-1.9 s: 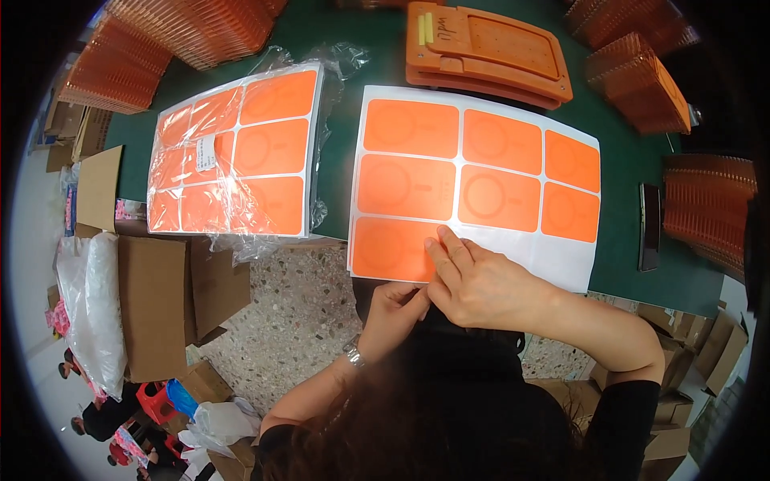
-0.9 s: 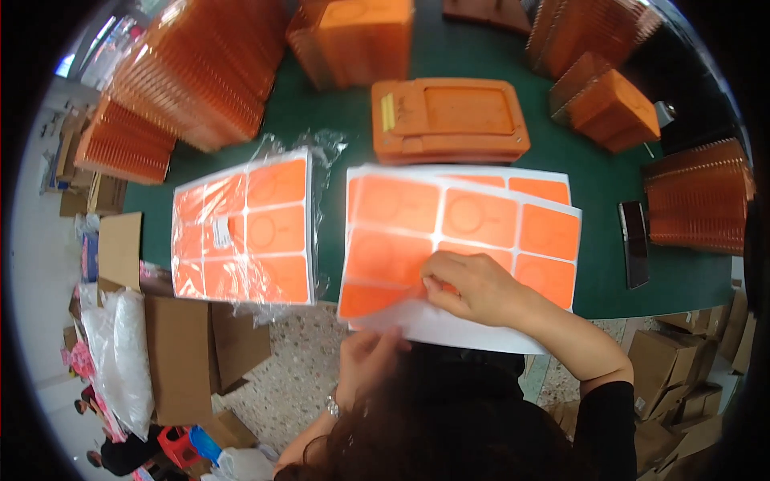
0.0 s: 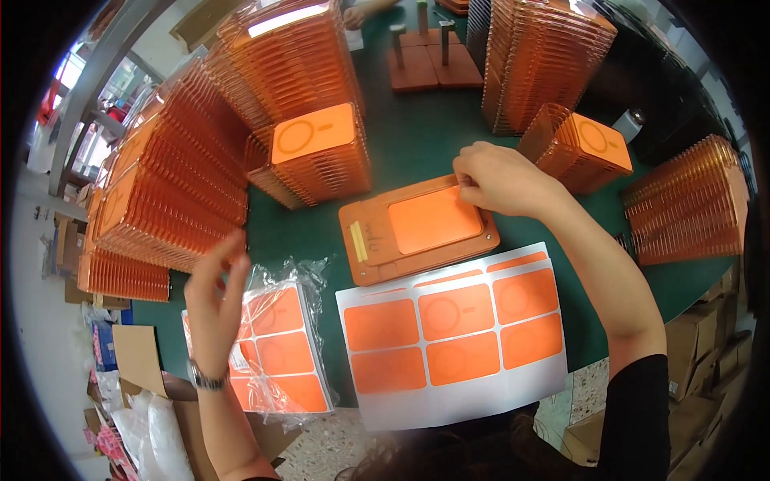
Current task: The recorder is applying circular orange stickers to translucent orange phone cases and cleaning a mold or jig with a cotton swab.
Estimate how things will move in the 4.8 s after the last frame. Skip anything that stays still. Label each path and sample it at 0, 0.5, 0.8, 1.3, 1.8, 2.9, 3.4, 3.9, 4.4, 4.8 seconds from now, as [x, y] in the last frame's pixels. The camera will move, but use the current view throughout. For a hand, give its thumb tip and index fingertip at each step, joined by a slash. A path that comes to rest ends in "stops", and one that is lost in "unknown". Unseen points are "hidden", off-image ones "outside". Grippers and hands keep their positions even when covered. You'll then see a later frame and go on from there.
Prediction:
translucent orange phone case: [301, 136] [301, 134] [289, 134] [416, 217] [416, 217] [402, 227] [586, 167] [645, 224] [604, 125] [578, 131]
left hand: [240, 262]/[236, 240] [252, 177]/[253, 169] [231, 175]/[239, 172] [366, 256]/[364, 256] [357, 251]/[332, 218] [376, 268]/[354, 207] [446, 349]/[412, 244] unknown
right hand: [470, 188]/[476, 184] [457, 195]/[449, 187] [464, 171]/[455, 165] [477, 177]/[472, 181] [454, 182]/[465, 194] [429, 256]/[407, 192] [650, 212]/[536, 146] [688, 286]/[618, 208] [622, 165]/[628, 104] [605, 173]/[593, 116]

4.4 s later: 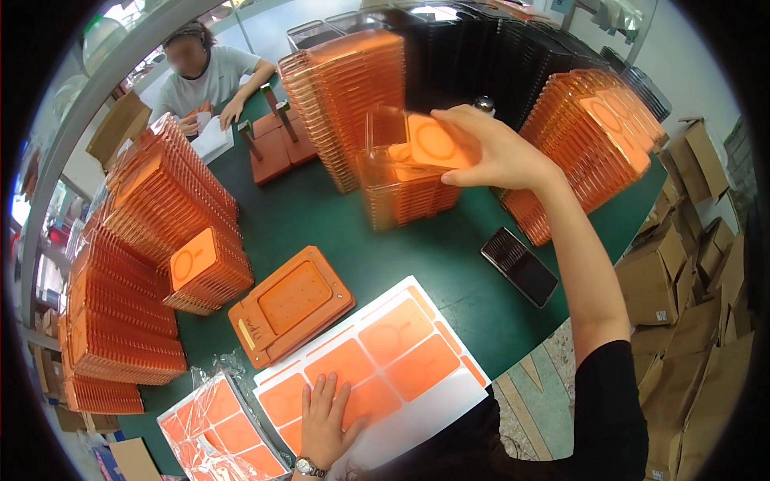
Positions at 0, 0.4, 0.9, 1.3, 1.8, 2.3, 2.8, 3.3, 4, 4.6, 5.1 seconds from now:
orange rectangular sticker: [423, 366] [423, 366] [423, 366] [423, 366] [423, 366] [423, 366] [423, 366] [418, 369] [423, 365] [341, 308] [298, 301]
translucent orange phone case: [423, 141] [411, 156] [405, 150] [401, 151] [400, 152] [411, 153] stops
right hand: [447, 172]/[440, 105] [444, 184]/[422, 133] [448, 174]/[416, 128] [443, 174]/[405, 128] [448, 182]/[398, 128] [456, 183]/[410, 119] [449, 380]/[431, 363] [449, 375]/[435, 358] [443, 388]/[434, 377] [355, 286]/[352, 277] [286, 283]/[280, 276]

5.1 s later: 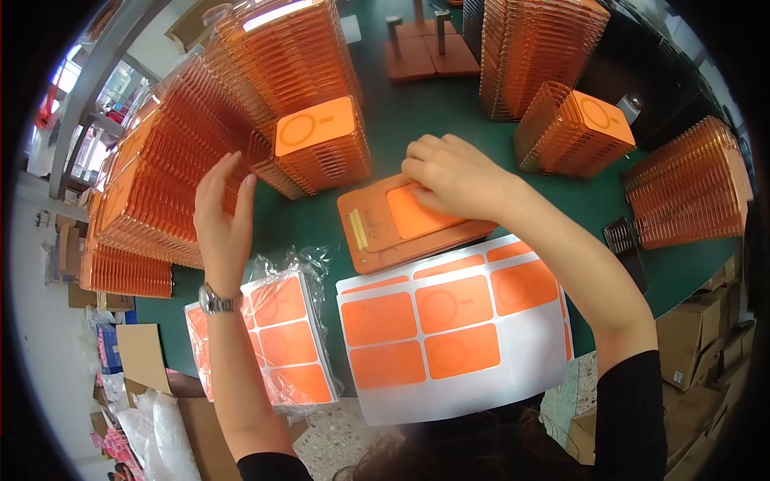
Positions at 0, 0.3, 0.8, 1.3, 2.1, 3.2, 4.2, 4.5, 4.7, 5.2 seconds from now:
translucent orange phone case: [303, 129] [306, 126] [408, 195] [417, 203] [407, 212] [600, 112] stops
left hand: [250, 180]/[240, 159] [260, 165]/[257, 152] [362, 238]/[357, 234] [355, 238]/[327, 199] [379, 255]/[363, 191] [411, 317]/[419, 296] unknown
right hand: [422, 185]/[418, 176] [427, 177]/[421, 164] [478, 162]/[475, 161] [458, 164]/[466, 180] [427, 247]/[399, 183] [548, 234]/[540, 194] [475, 377]/[471, 354] [457, 374]/[458, 357] [453, 375]/[455, 362] [451, 377]/[455, 364]

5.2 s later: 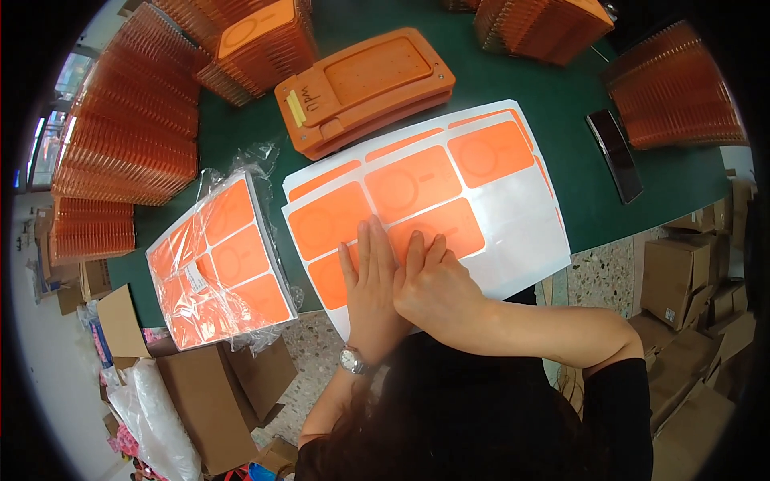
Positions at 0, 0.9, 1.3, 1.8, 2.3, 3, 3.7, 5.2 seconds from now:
orange rectangular sticker: [437, 234] [434, 224] [383, 46] [375, 87] [389, 78] hidden hidden hidden
translucent orange phone case: [247, 31] [247, 31] [247, 31] [249, 33] [303, 45] [363, 85] [338, 93] [647, 19]
left hand: [413, 275]/[389, 226] [442, 295]/[430, 245] [308, 215]/[298, 180] [216, 82]/[213, 72] [259, 113]/[259, 106] [314, 131]/[273, 107] [318, 139]/[297, 88] [326, 297]/[289, 273]
right hand: [426, 281]/[429, 264] [467, 251]/[460, 238] [400, 20]/[404, 16] [379, 60]/[369, 57] [430, 9]/[423, 9] [402, 44]/[419, 63] [372, 118]/[336, 57] unknown

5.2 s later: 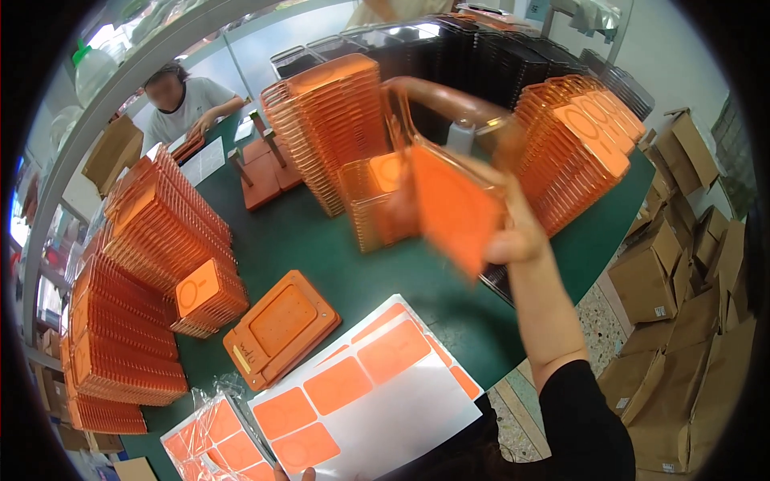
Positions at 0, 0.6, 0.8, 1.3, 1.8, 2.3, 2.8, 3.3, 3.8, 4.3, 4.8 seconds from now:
orange rectangular sticker: [304, 447] [320, 449] [320, 448] [321, 447] [319, 447] [319, 446] [318, 445] [322, 450] [333, 454] [330, 450] [324, 446]
translucent orange phone case: [452, 186] [393, 165] [389, 164] [389, 162] [393, 161] [405, 158] [381, 160] [359, 170] stops
left hand: [310, 468]/[279, 454] [307, 465]/[302, 459] [310, 463]/[296, 455] [314, 463]/[301, 453] [311, 463]/[303, 452] [313, 462]/[304, 451] [312, 462]/[302, 450] [316, 466]/[311, 455] [339, 472]/[339, 462] [343, 475]/[341, 465] [337, 476]/[335, 471]
right hand: [530, 248]/[417, 155] [419, 190]/[394, 142] [414, 191]/[388, 144] [414, 188]/[387, 145] [421, 188]/[389, 144] [494, 142]/[467, 152] [447, 166]/[423, 179] [456, 188]/[439, 181] [348, 468]/[333, 456] [346, 470]/[332, 463] [327, 474]/[315, 468]

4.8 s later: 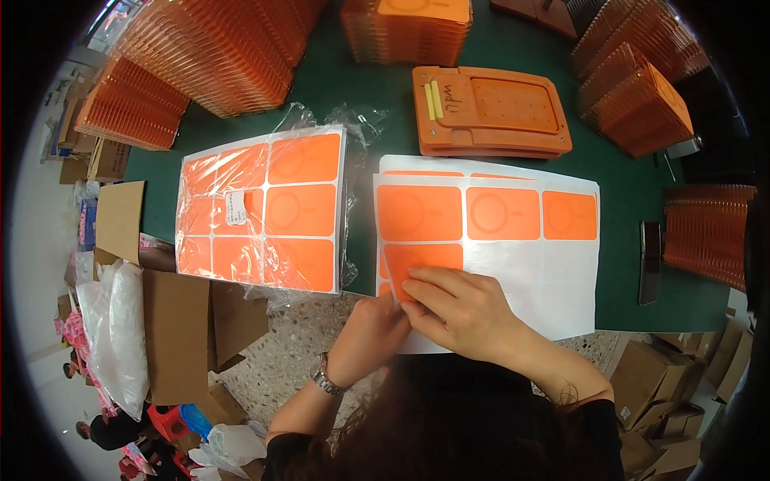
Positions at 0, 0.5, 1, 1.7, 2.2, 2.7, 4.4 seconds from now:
orange rectangular sticker: [421, 267] [454, 243] [513, 102] [479, 124] [506, 125] hidden hidden
translucent orange phone case: [411, 6] [411, 6] [411, 6] [408, 8] [483, 85] [492, 102] [481, 103]
left hand: [410, 312]/[407, 304] [403, 306]/[403, 307] [318, 227]/[309, 210] [356, 26]/[354, 16] [418, 102]/[414, 98] [445, 130]/[436, 86] [425, 127]/[384, 49]
right hand: [413, 305]/[410, 288] [491, 226]/[484, 227] [492, 55]/[501, 53] [481, 89]/[475, 85] [565, 106]/[558, 101] [538, 88]/[535, 111] [494, 137]/[481, 74]

